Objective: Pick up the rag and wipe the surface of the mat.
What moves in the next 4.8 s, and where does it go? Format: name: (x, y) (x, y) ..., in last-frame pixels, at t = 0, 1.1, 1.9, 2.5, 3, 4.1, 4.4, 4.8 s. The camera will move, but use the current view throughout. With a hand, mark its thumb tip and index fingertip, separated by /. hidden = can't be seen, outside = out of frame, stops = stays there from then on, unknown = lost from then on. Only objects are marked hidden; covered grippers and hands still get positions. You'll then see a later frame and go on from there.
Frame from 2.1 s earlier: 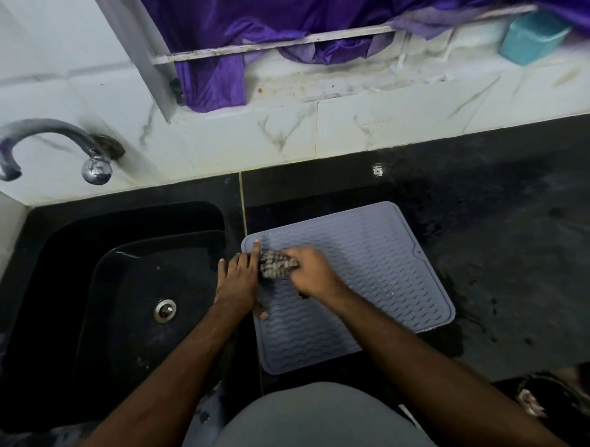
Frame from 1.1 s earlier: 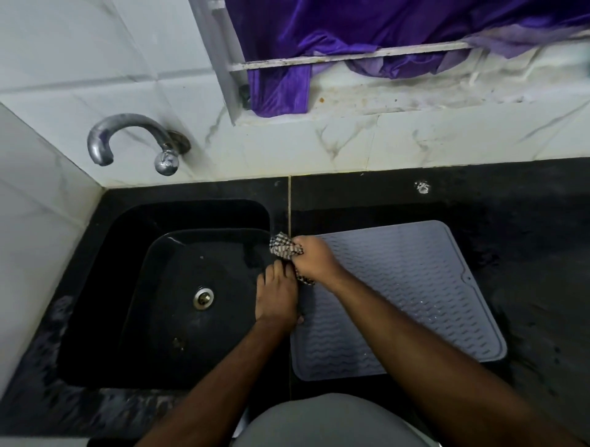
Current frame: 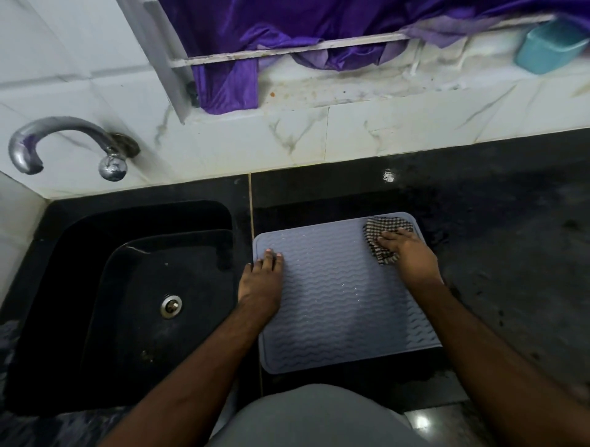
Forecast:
black and white checkered rag: (386, 236) (270, 230) (389, 231) (357, 256) (342, 265) (453, 240) (370, 278) (282, 344)
left hand: (269, 294)/(277, 249) (273, 294)/(273, 253) (280, 284)/(278, 251) (268, 294)/(273, 256) (268, 316)/(281, 253) (287, 328)/(283, 255) (296, 323)/(288, 255) (281, 367)/(278, 293)
right hand: (395, 253)/(379, 238) (278, 244)/(257, 225) (396, 244)/(386, 228) (351, 270)/(350, 269) (347, 256)/(343, 246) (468, 255)/(461, 232) (381, 295)/(372, 260) (279, 362)/(281, 333)

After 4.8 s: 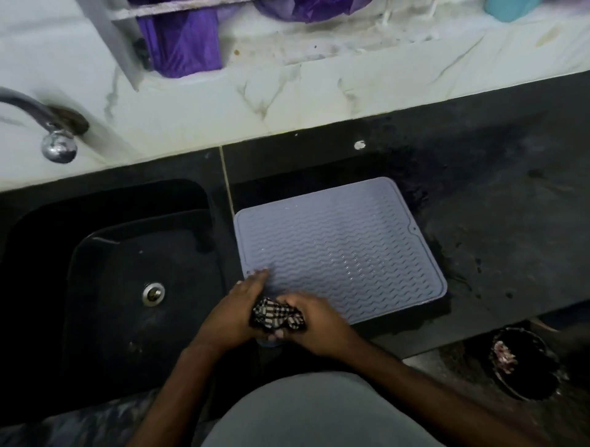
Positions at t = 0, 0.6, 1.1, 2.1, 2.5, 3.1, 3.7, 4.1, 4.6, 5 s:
black and white checkered rag: (277, 315) (277, 301) (268, 304) (372, 264) (412, 235) (337, 267) (337, 273) (328, 255) (339, 238) (335, 259)
left hand: (279, 338)/(267, 267) (272, 328)/(254, 259) (268, 333)/(255, 257) (277, 327)/(268, 272) (310, 317)/(289, 264) (308, 321)/(289, 262) (298, 254)/(323, 263) (335, 237)/(333, 245) (342, 242)/(343, 233) (329, 225)/(337, 239)
right hand: (276, 333)/(275, 305) (271, 307)/(281, 286) (278, 304)/(281, 288) (393, 268)/(391, 254) (430, 252)/(428, 241) (333, 279)/(334, 263) (343, 263)/(342, 248) (349, 248)/(330, 259) (360, 227)/(325, 233) (339, 251)/(332, 253)

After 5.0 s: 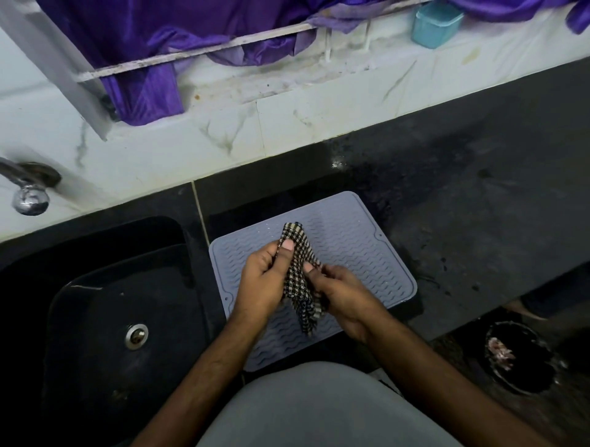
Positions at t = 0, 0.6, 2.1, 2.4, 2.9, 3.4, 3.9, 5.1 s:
black and white checkered rag: (301, 274) (300, 253) (343, 272) (307, 270) (308, 272) (411, 238) (365, 272) (356, 269)
left hand: (289, 243)/(299, 254) (285, 239)/(281, 224) (325, 257)/(332, 228) (301, 229)/(289, 215) (301, 233)/(290, 178) (317, 291)/(304, 243) (312, 330)/(295, 275) (302, 338)/(291, 273)
right hand: (303, 265)/(299, 269) (316, 235)/(321, 229) (297, 150)/(287, 112) (299, 231)/(295, 220) (308, 258)/(302, 250) (419, 228)/(415, 224) (353, 299)/(352, 279) (332, 289)/(340, 261)

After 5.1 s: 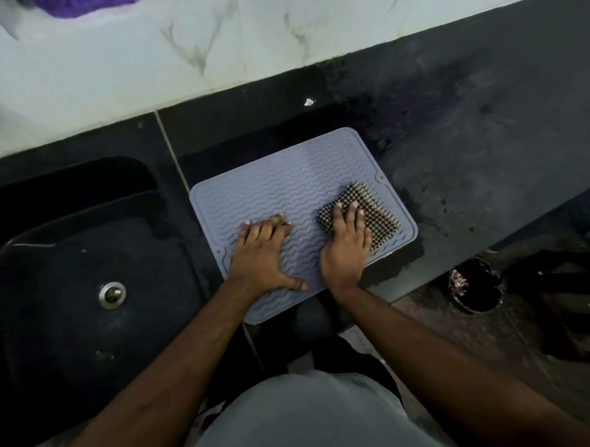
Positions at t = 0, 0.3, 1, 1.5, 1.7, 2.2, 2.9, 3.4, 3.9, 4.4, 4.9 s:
black and white checkered rag: (360, 215) (315, 238) (325, 216) (251, 261) (271, 262) (268, 255) (339, 224) (415, 165) (305, 233) (269, 246) (275, 240)
left hand: (309, 288)/(289, 221) (294, 259)/(285, 219) (268, 296)/(234, 227) (265, 297)/(230, 228) (263, 292)/(230, 216) (269, 286)/(229, 205) (252, 272)/(237, 207) (271, 290)/(223, 215) (271, 287)/(220, 218) (265, 300)/(218, 230) (264, 298)/(212, 232)
right hand: (334, 237)/(342, 206) (290, 260)/(289, 231) (298, 234)/(302, 209) (253, 261)/(247, 249) (283, 239)/(271, 237) (262, 254)/(270, 217) (347, 223)/(334, 212) (391, 186)/(384, 142) (281, 254)/(263, 230) (275, 252)/(259, 215) (284, 261)/(274, 258)

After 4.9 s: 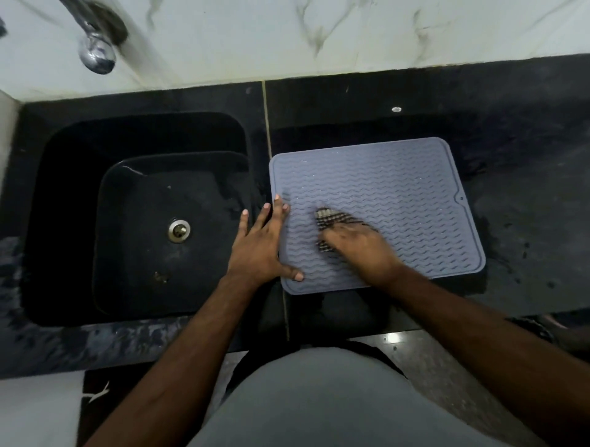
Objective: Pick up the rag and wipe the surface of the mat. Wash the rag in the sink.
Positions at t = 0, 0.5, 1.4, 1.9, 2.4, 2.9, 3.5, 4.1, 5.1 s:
black and white checkered rag: (336, 227) (316, 234) (411, 215) (451, 213) (330, 233) (464, 214) (330, 253) (329, 187) (158, 196)
left hand: (310, 275)/(283, 201) (308, 274)/(283, 200) (307, 275)/(288, 201) (309, 275)/(292, 203) (304, 274)/(291, 203) (306, 277)/(292, 204) (339, 279)/(324, 197) (321, 177)/(336, 181) (198, 239)/(175, 243)
right hand: (337, 249)/(329, 243) (300, 270)/(290, 242) (408, 236)/(400, 234) (439, 238)/(436, 219) (336, 240)/(336, 224) (442, 226)/(444, 204) (322, 236)/(325, 223) (314, 230)/(326, 151) (162, 174)/(97, 146)

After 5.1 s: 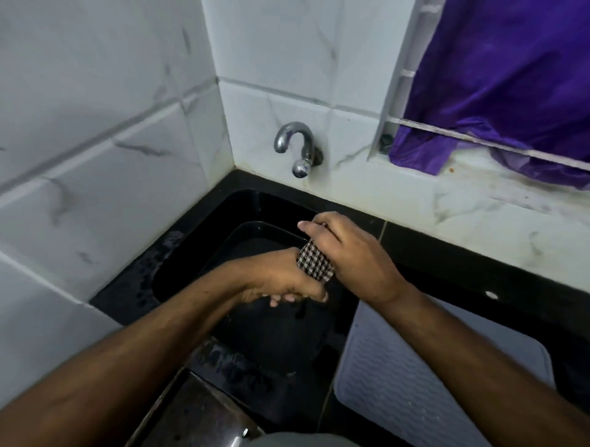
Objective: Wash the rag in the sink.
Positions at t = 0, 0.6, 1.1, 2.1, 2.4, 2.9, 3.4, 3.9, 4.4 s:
black and white checkered rag: (316, 260) (279, 235) (283, 211) (286, 176) (275, 177) (267, 164) (272, 182) (279, 189) (341, 264)
left hand: (323, 298)/(308, 292) (269, 222)/(266, 222) (277, 243)/(271, 245) (263, 172)/(280, 152) (276, 155)/(295, 143) (257, 187)/(242, 167) (245, 179)/(258, 130) (263, 192)/(266, 163) (333, 246)/(335, 258)
right hand: (322, 249)/(306, 220) (270, 254)/(279, 252) (277, 257)/(274, 206) (255, 201)/(264, 197) (246, 195)/(255, 196) (259, 197)/(285, 138) (277, 189)/(286, 179) (275, 200)/(285, 191) (347, 275)/(359, 254)

